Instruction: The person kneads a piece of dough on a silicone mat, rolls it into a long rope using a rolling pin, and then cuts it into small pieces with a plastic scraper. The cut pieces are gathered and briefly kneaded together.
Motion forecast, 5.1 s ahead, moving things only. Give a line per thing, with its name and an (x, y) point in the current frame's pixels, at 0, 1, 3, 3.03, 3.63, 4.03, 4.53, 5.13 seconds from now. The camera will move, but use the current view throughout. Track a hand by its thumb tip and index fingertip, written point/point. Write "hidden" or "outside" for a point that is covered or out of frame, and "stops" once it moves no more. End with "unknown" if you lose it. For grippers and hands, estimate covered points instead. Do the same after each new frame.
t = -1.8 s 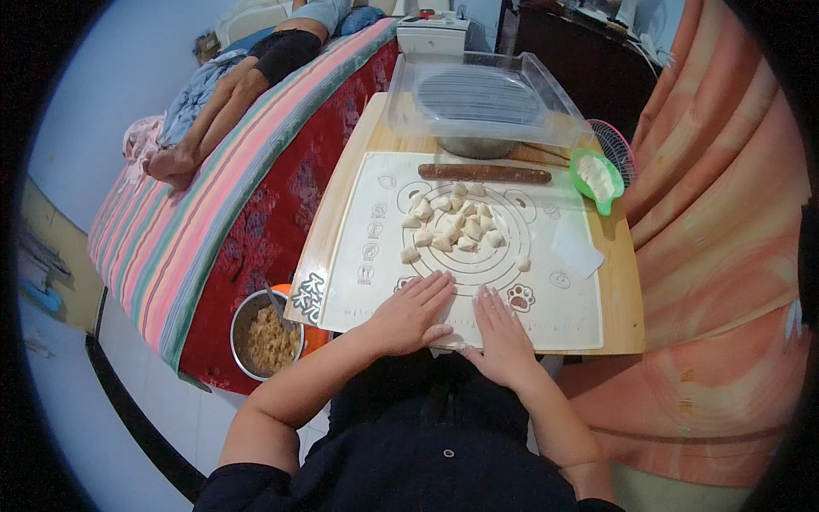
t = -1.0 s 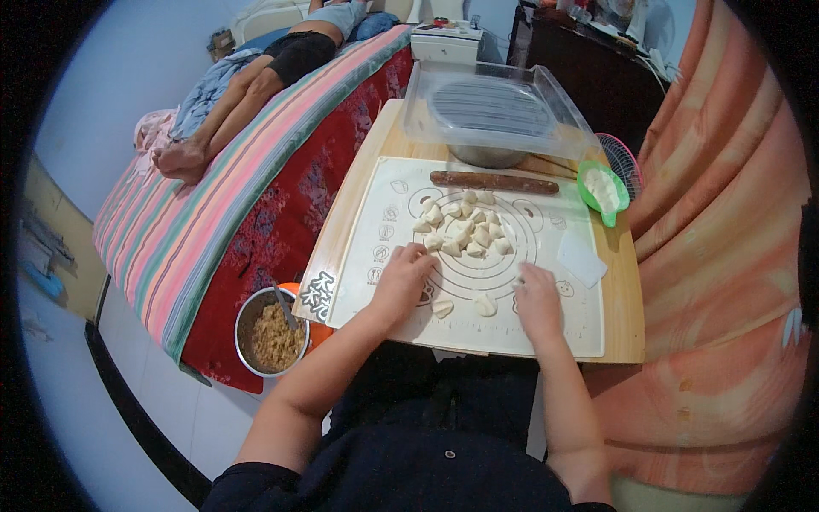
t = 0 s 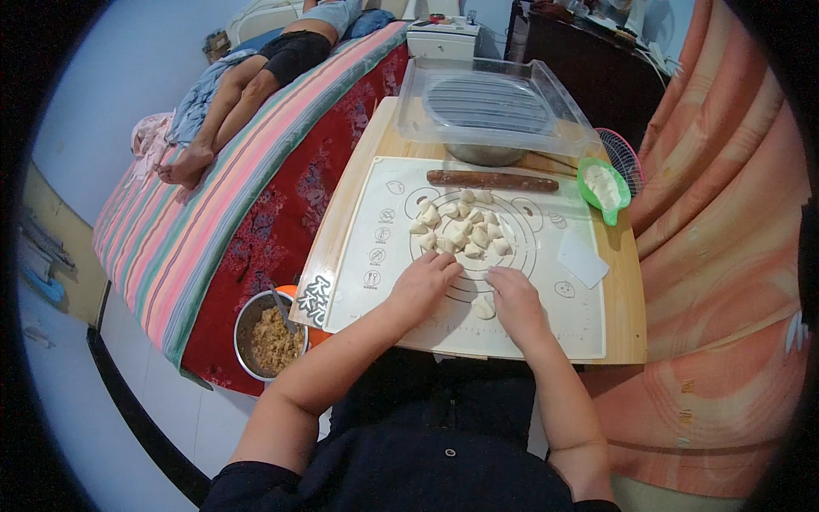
small white dough piece: (452, 268) (441, 309) hidden hidden hidden hidden hidden hidden
small white dough piece: (490, 274) (483, 294) hidden hidden hidden hidden hidden hidden
small white dough piece: (473, 251) (473, 251) (473, 251) (473, 251) (493, 243) hidden hidden hidden
small white dough piece: hidden (493, 233) (493, 233) (493, 233) (504, 250) hidden hidden hidden
left hand: (448, 286)/(458, 270) (427, 283)/(435, 265) (465, 284)/(470, 268) (467, 274)/(472, 260) (484, 266)/(489, 251) (496, 290)/(489, 249) (443, 261)/(449, 250) (472, 252)/(480, 240)
right hand: (494, 293)/(489, 278) (493, 285)/(492, 264) (501, 286)/(503, 264) (503, 277)/(504, 255) (509, 263)/(501, 251) (499, 286)/(500, 253) (491, 251)/(486, 232) (506, 253)/(501, 240)

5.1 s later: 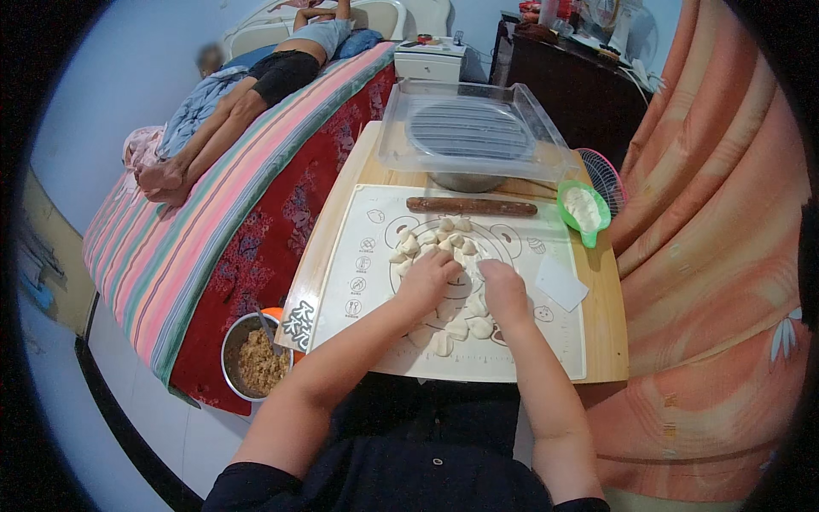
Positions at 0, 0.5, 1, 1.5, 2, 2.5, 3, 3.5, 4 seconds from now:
left hand: (451, 278)/(459, 266) (466, 311)/(466, 276) (444, 273)/(445, 262) (452, 276)/(454, 265) (449, 285)/(456, 264) (466, 310)/(460, 268) (408, 284)/(417, 267) (451, 280)/(463, 268) (458, 278)/(468, 261)
right hand: (485, 278)/(480, 265) (467, 305)/(474, 276) (468, 260)/(466, 243) (489, 282)/(477, 270) (491, 288)/(484, 273) (471, 297)/(479, 269) (459, 265)/(453, 252) (488, 274)/(481, 264) (490, 276)/(483, 262)

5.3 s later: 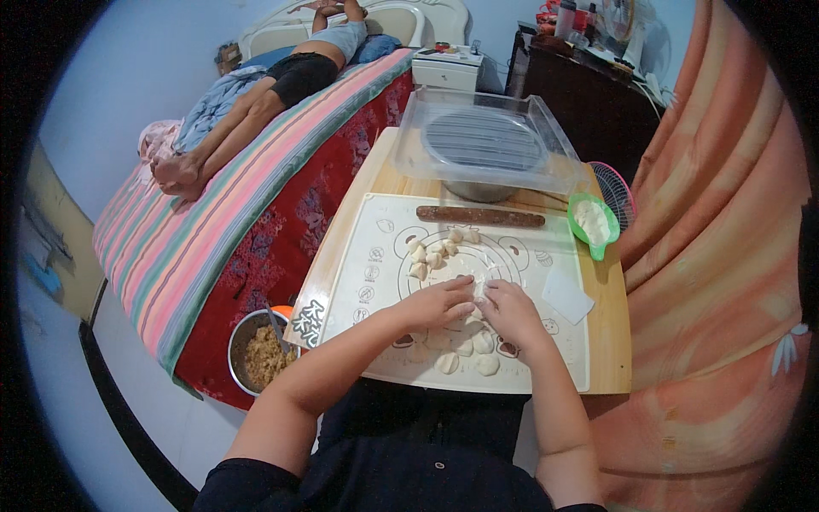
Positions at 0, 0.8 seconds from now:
left hand: (470, 309)/(469, 292) (457, 283)/(466, 272)
right hand: (482, 304)/(486, 290) (500, 285)/(491, 272)

